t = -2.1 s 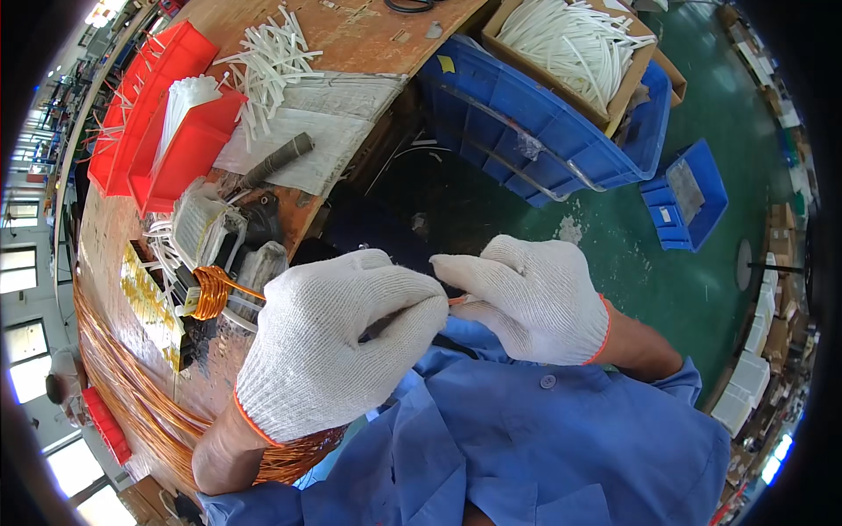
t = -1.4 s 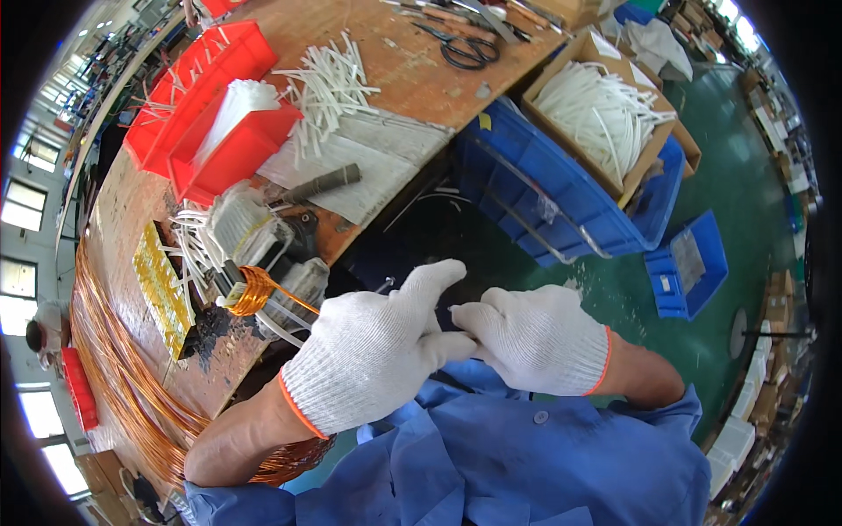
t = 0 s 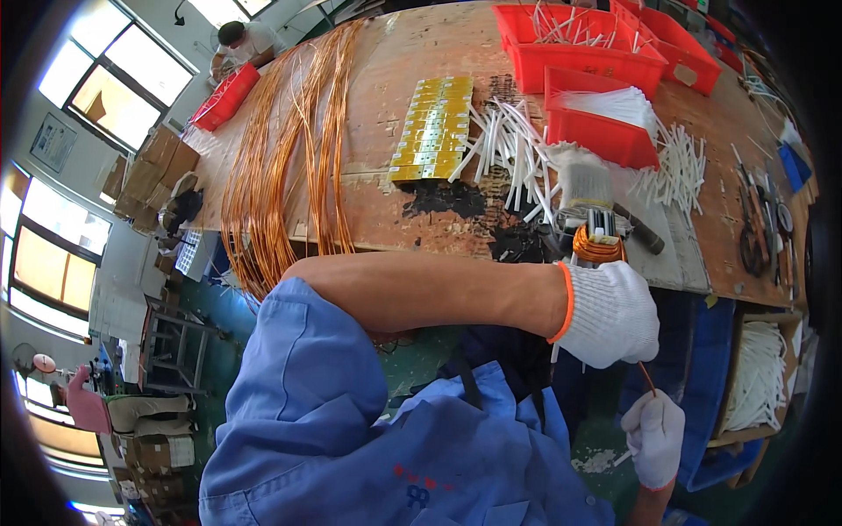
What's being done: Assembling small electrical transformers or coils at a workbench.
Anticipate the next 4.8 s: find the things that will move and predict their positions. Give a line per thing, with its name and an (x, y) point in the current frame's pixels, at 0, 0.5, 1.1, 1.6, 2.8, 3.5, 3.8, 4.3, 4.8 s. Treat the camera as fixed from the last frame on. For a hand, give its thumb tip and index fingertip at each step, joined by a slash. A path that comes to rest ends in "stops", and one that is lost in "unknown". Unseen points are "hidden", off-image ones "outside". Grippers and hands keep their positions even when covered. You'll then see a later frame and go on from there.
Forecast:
copper winding wire: (647, 377) (644, 377) (631, 356) (620, 338) hidden (640, 405) (639, 410) (625, 301) (589, 196)
white insulating sleeve: (622, 458) (633, 424) (634, 403) (634, 383) (629, 359) (616, 283) (636, 375) (649, 236) (649, 236)
left hand: (613, 349)/(617, 345) (609, 353)/(617, 348) (597, 337)/(622, 344) (598, 271)/(626, 267) (603, 266)/(628, 263) (616, 362)/(632, 353) (611, 337)/(632, 334) (619, 291)/(610, 305) (594, 283)/(598, 294)
right hand: (656, 395)/(632, 422) (640, 400)/(655, 374) (611, 362)/(622, 374) (627, 393)/(611, 401) (628, 438)/(613, 433) (627, 425)/(613, 430) (623, 436)/(608, 442) (523, 462)/(526, 466) (674, 318)/(677, 291)

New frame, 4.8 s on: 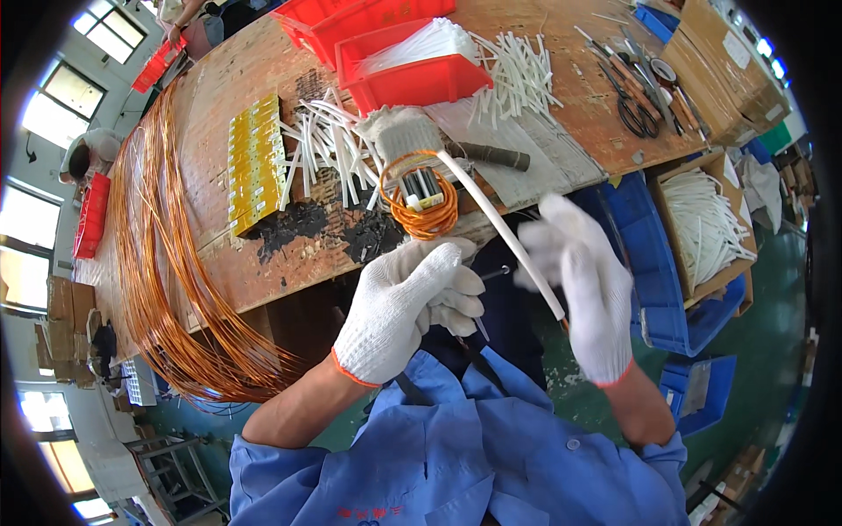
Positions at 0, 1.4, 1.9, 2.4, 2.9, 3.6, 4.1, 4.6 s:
transformer core with copper coil: (422, 200) (430, 203) (435, 202) (439, 202) (437, 199) (438, 195) (422, 190) (439, 194)
copper winding wire: (401, 160) (547, 218) (551, 269) (511, 289) (566, 162) (536, 267) (502, 295) (415, 301)
white insulating sleeve: (501, 230) hidden (702, 295) (428, 177) (459, 149) (575, 360) (519, 432) hidden
left hand: (447, 249)/(466, 252) (457, 253)/(428, 184) (454, 229)/(423, 189) (461, 228)/(430, 184) (459, 232)/(430, 185) (462, 232)/(416, 175) (440, 213)/(403, 181) (472, 217)/(420, 181)
right hand: (562, 241)/(556, 204) (637, 91)/(652, 136) (724, 262)/(693, 261) (443, 169)/(446, 160) (465, 173)/(444, 159) (590, 332)/(581, 321) (541, 388)/(535, 364) (397, 428)/(396, 423)

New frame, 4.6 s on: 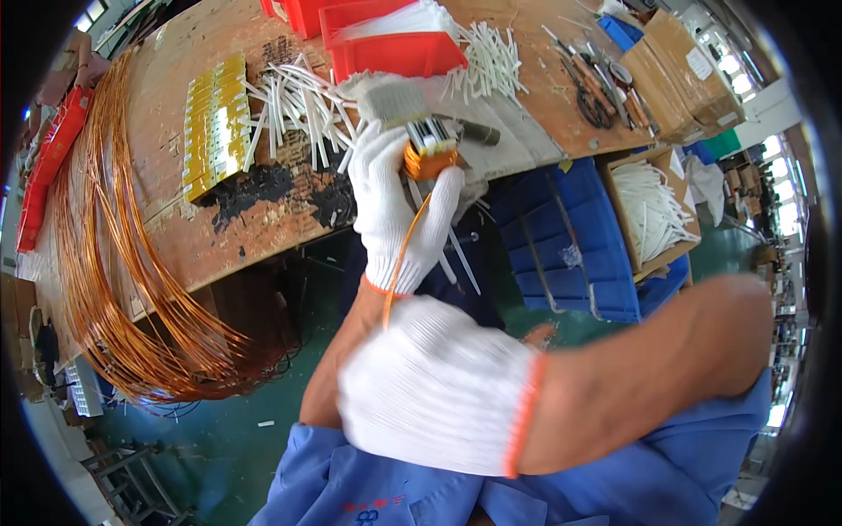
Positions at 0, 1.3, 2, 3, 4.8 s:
transformer core with copper coil: (430, 147) (436, 159) (424, 151) (425, 152) (409, 155)
copper winding wire: (401, 256) (396, 137) (410, 207) (476, 218) hidden
white insulating sleeve: hidden (290, 175) hidden (441, 323) (426, 202)
left hand: (451, 176)/(408, 136) (459, 185)/(413, 153) (464, 185)/(398, 134) (445, 180)/(403, 140) (378, 176)/(365, 165)
right hand: (396, 397)/(392, 393) (306, 143)/(311, 121) (395, 285)/(404, 255) (469, 332)/(484, 314) (405, 230)/(393, 264)

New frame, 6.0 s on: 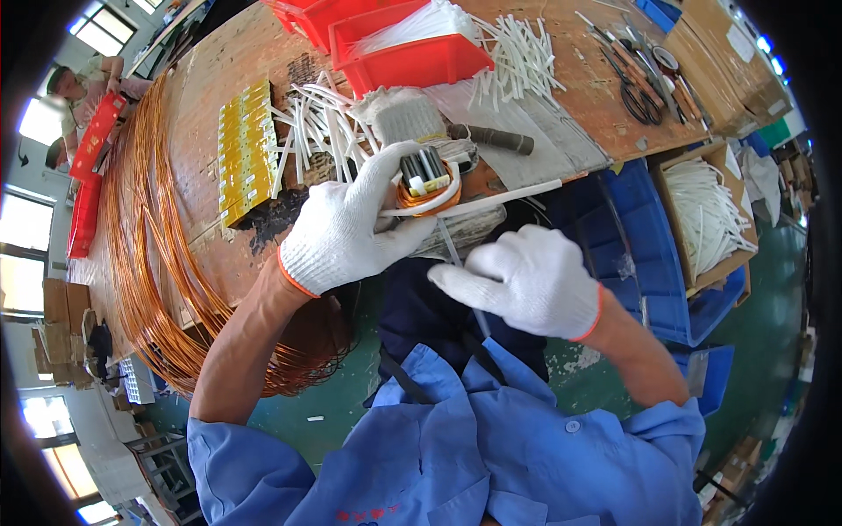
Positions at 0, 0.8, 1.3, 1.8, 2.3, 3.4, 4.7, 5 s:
transformer core with copper coil: (426, 181) (431, 177) (429, 178) (431, 176) (433, 177) (430, 176) (438, 168) (315, 168)
white insulating sleeve: (432, 204) (402, 213) (401, 214) (424, 209) (424, 209) (429, 204) (395, 292) (379, 320)
white cable tie: (454, 256) (425, 199) (429, 194) (443, 203) (436, 212) (442, 217) (464, 290) (363, 377)
left hand: (416, 223)/(405, 145) (413, 230)/(410, 147) (418, 232)/(414, 147) (423, 227)/(411, 149) (423, 229)/(411, 153) (419, 227)/(403, 152) (459, 189)/(413, 155) (376, 151)/(367, 141)
right hand: (476, 284)/(448, 273) (416, 224)/(428, 256) (414, 221)/(432, 235) (453, 235)/(452, 229) (456, 216)/(450, 231) (460, 239)/(439, 255) (505, 254)/(528, 252) (442, 272)/(474, 169)

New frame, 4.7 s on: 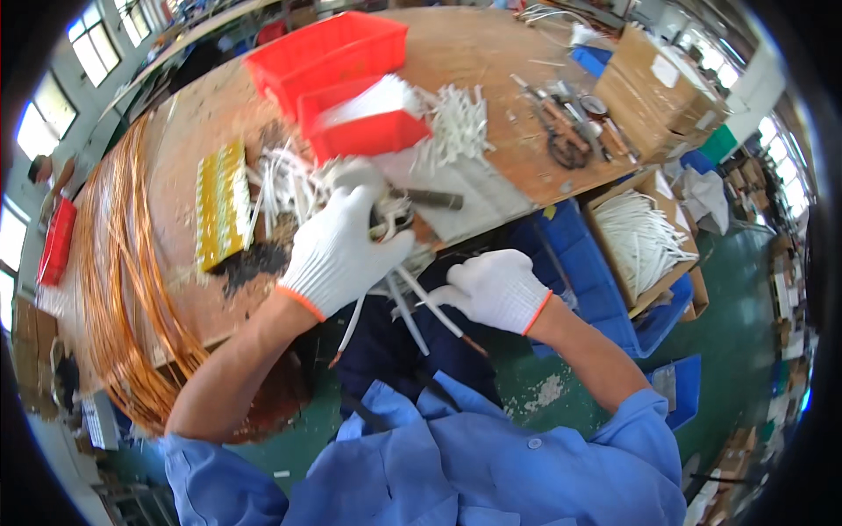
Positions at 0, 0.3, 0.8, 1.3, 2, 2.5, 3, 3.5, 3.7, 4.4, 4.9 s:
transformer core with copper coil: (384, 221) (301, 215) (342, 154) (362, 18) (353, 34) (348, 44) stops
white cable tie: (409, 320) (328, 374) hidden hidden hidden hidden hidden hidden hidden hidden hidden
transformer core with yellow tape: hidden hidden hidden hidden hidden hidden (217, 256) (235, 244) (211, 247) (197, 268) (293, 232)
left hand: (401, 238)/(367, 212) (339, 206)/(333, 199) (299, 215)/(303, 201) (313, 204)/(311, 198) (325, 210)/(318, 197) (318, 204)/(315, 196) (283, 253)/(273, 244) (238, 263)/(226, 233) (223, 271)/(221, 238) (205, 275)/(201, 252) (319, 243)/(309, 192)
right hand: (444, 292)/(466, 290) (380, 277)/(405, 217) (389, 161)/(372, 184) (375, 25)/(382, 27) (314, 46)/(335, 52) (484, 55)/(484, 58) (525, 248)/(517, 240) (481, 341)/(479, 339) (463, 334)/(461, 328) (418, 294)/(403, 289) (415, 319)/(428, 282)

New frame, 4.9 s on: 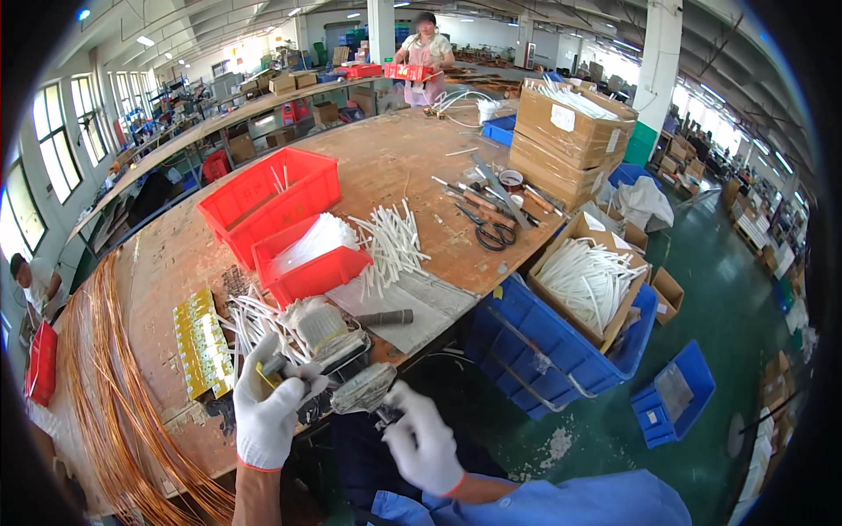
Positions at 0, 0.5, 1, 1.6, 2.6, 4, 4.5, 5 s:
transformer core with yellow tape: (272, 375) (312, 374) (327, 358) (329, 359) (328, 361) (338, 363) stops
metal vise handle: (388, 418) (395, 412) (399, 410) (394, 401) (409, 401) (387, 415) stops
left hand: (296, 382)/(277, 339) (292, 355)/(306, 332) (335, 367)/(318, 335) (340, 375)/(313, 345) (339, 377)/(316, 349) (164, 444)/(159, 450) (146, 436)/(150, 452) (192, 377)/(209, 371)
right hand: (394, 425)/(396, 392) (362, 435)/(344, 419) (397, 412)/(379, 402) (353, 468)/(349, 419) (416, 405)/(418, 375) (311, 503)/(307, 492) (316, 519)/(309, 501) (445, 479)/(435, 488)

